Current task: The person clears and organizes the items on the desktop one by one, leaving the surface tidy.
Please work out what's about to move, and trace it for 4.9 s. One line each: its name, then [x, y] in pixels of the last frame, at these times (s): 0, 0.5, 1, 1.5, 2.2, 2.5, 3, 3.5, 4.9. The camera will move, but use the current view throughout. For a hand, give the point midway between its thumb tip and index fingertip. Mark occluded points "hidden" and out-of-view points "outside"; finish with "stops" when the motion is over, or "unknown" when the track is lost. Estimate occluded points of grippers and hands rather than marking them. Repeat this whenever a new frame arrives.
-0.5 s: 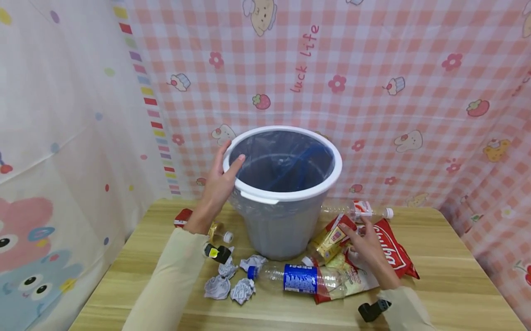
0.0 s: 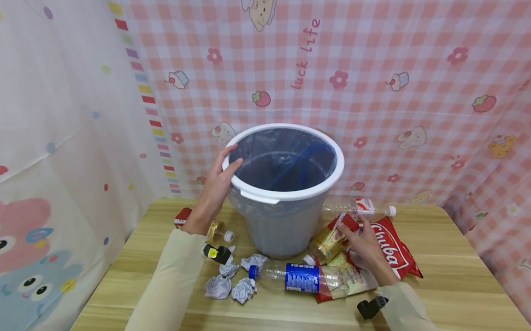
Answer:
red and gold labeled tea bottle: [333, 240] [334, 240] [335, 240] [336, 239] [337, 235] [337, 234] [340, 230] [343, 227] [358, 213]
right hand: [346, 217] [343, 217] [341, 218] [344, 218] [347, 214] [347, 212] [351, 208] [357, 205] [378, 192]

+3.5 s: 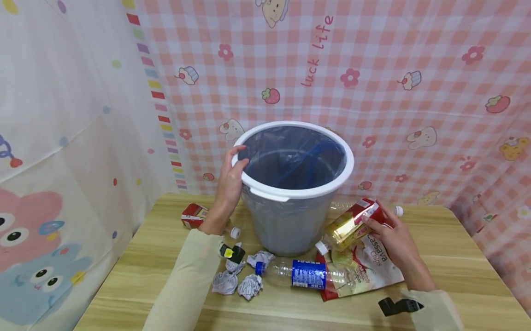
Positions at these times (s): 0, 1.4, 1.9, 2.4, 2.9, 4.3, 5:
red and gold labeled tea bottle: [351, 226] [367, 213] [376, 207] [379, 200] [388, 196] [371, 153] [338, 140]
right hand: [365, 204] [387, 192] [396, 187] [402, 180] [412, 173] [399, 132] [368, 117]

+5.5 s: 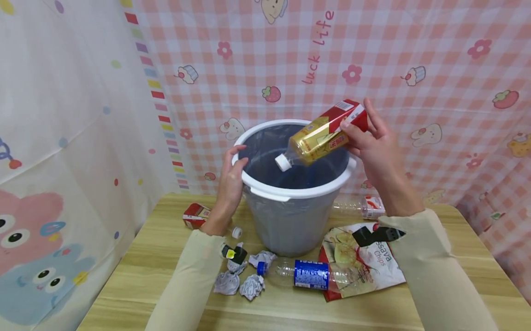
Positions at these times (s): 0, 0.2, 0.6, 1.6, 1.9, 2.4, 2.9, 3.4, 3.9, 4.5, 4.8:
red and gold labeled tea bottle: [323, 135] [314, 138] [305, 147] [301, 162] [302, 165] [301, 174] [285, 187] hidden hidden hidden hidden
right hand: [349, 112] [335, 113] [319, 120] [307, 135] [303, 141] [298, 147] [297, 148] [301, 147] [309, 149] [339, 153] [355, 161]

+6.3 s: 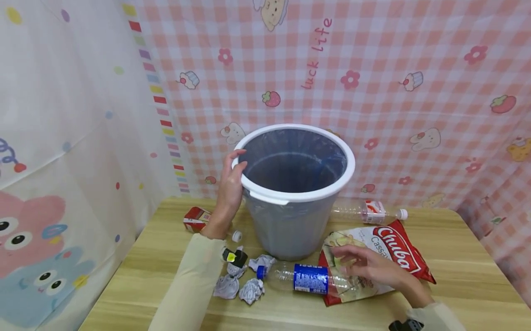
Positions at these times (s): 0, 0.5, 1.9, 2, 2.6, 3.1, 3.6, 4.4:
clear bottle with blue label and cap: [308, 279] [308, 279] [313, 273] [316, 271] [331, 259] [337, 251] [349, 236] [360, 199]
right hand: [333, 256] [334, 263] [340, 253] [344, 250] [363, 235] [373, 225] [388, 211] [406, 177]

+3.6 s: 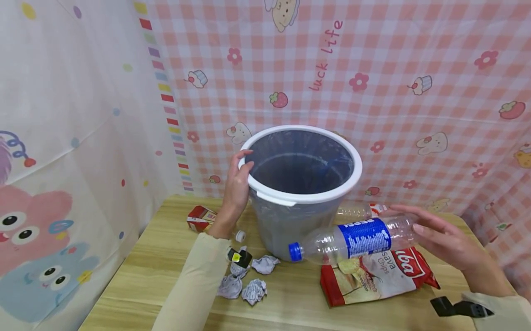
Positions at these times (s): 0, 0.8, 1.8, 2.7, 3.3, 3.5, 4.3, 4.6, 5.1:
clear bottle with blue label and cap: [358, 239] [372, 202] [345, 151] [311, 155] [300, 158] [297, 160] [311, 182] [310, 183] [316, 185]
right hand: [395, 215] [415, 181] [395, 144] [347, 138] [326, 139] [321, 138] [316, 139] [314, 141] [313, 145]

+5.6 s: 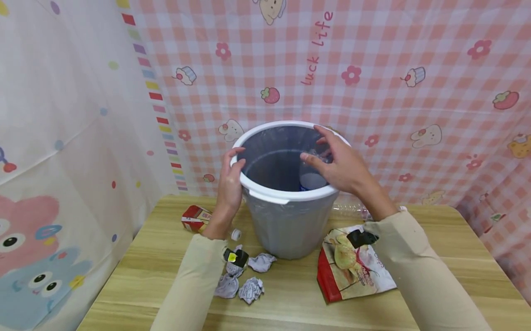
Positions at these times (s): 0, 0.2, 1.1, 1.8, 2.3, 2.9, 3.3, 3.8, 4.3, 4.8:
clear bottle with blue label and cap: [312, 182] [290, 187] hidden hidden hidden hidden hidden hidden hidden hidden
right hand: [304, 141] [308, 139] [333, 140] [359, 163] [361, 184] [372, 210] [378, 231] [376, 261] [385, 263] [375, 260]

